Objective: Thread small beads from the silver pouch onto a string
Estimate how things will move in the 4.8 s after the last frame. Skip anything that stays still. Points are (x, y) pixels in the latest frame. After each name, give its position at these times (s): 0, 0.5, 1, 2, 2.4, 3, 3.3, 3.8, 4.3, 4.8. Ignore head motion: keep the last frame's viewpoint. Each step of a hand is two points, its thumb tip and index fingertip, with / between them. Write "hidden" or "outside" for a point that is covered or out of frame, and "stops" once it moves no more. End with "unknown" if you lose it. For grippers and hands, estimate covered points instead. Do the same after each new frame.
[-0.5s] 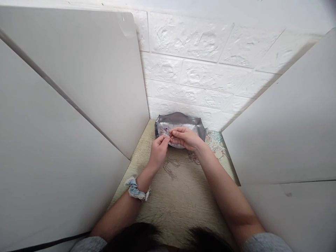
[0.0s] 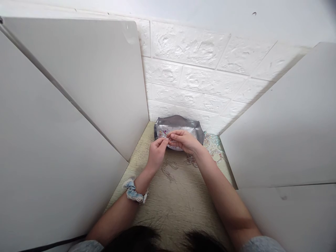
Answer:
left hand: (167, 139)/(170, 145) (167, 139)/(170, 146) (167, 139)/(170, 145) (171, 140)/(171, 145) (172, 139)/(173, 144) (174, 141)/(175, 145) (177, 144)/(179, 147) (177, 144)/(178, 147) (175, 143)/(176, 146) (175, 142)/(176, 144)
right hand: (171, 136)/(169, 136) (170, 135)/(168, 136) (170, 136)/(168, 137) (170, 136)/(173, 141) (173, 133)/(175, 139) (193, 137)/(189, 137) (192, 138)/(189, 138) (190, 137)/(188, 139) (187, 134)/(186, 137) (178, 139)/(176, 138)

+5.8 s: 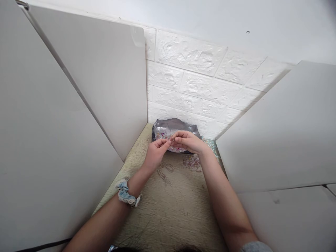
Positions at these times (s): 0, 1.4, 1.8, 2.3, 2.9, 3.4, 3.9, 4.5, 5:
right hand: (175, 140)/(173, 140) (173, 139)/(172, 139) (172, 141)/(171, 139) (171, 140)/(172, 142) (178, 141)/(177, 143) (187, 142)/(184, 143) (185, 142)/(183, 143) (183, 139)/(182, 142) (176, 140)/(174, 142)

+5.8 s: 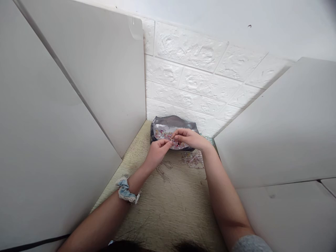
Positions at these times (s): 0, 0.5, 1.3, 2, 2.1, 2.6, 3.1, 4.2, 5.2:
left hand: (173, 142)/(174, 147) (173, 142)/(174, 147) (173, 141)/(174, 146) (171, 140)/(172, 145) (169, 139)/(170, 145) (172, 140)/(171, 144) (171, 140)/(171, 144) (167, 138)/(168, 141) (168, 139)/(168, 143)
right hand: (175, 138)/(172, 139) (175, 138)/(172, 140) (174, 139)/(171, 140) (173, 140)/(177, 142) (172, 140)/(176, 142) (179, 132)/(178, 133) (184, 139)/(182, 141) (186, 140)/(181, 140) (183, 137)/(182, 137)

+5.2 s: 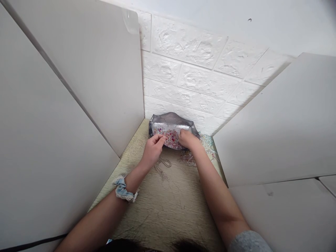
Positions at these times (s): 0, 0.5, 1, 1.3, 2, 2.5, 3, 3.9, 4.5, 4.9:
right hand: (182, 135)/(181, 135) (183, 139)/(181, 140) (183, 140)/(181, 142) (174, 133)/(173, 133) (170, 137)/(169, 135) (169, 138)/(168, 136) (169, 138)/(169, 136) (167, 139)/(166, 138) (167, 140)/(167, 141) (169, 135)/(171, 140)

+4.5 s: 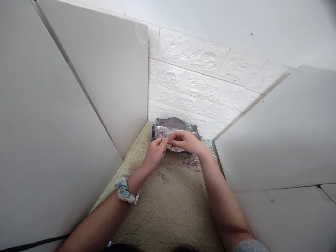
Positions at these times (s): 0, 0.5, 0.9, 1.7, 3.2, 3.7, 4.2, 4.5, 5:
thin beading string: (163, 170) (163, 170) (164, 169) (163, 169) (163, 171) (163, 171) (163, 170) (166, 166) (178, 151)
left hand: (169, 139)/(168, 146) (172, 140)/(170, 146) (171, 140)/(170, 143) (172, 140)/(171, 145) (170, 141)/(171, 143) (168, 141)/(168, 143) (173, 141)/(173, 145) (175, 144)/(174, 148) (174, 147)/(171, 156)
right hand: (171, 143)/(170, 144) (172, 138)/(174, 143) (173, 141)/(172, 139) (173, 142)/(171, 138) (172, 139)/(170, 142) (171, 139)/(170, 144) (177, 136)/(176, 138) (205, 115)/(203, 118) (269, 120)/(265, 116)

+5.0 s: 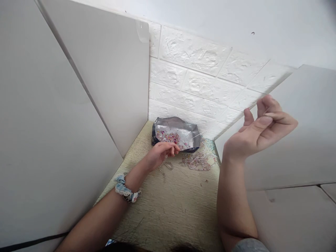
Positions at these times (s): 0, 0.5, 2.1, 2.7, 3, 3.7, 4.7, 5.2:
thin beading string: (178, 150) (168, 162) (164, 167) stops
left hand: (174, 146)/(171, 155) (171, 140)/(176, 148) (174, 140)/(173, 144) (176, 142)/(174, 147) (176, 142)/(174, 146) (177, 142)/(175, 146) (176, 143)/(177, 146) (176, 144)/(177, 148)
right hand: (271, 119)/(267, 115) (209, 126)/(204, 128) (188, 142)/(186, 142) (188, 142)/(186, 141) (186, 141)/(186, 142) (185, 143)/(183, 143) (178, 140)/(175, 142) (177, 141)/(176, 142)

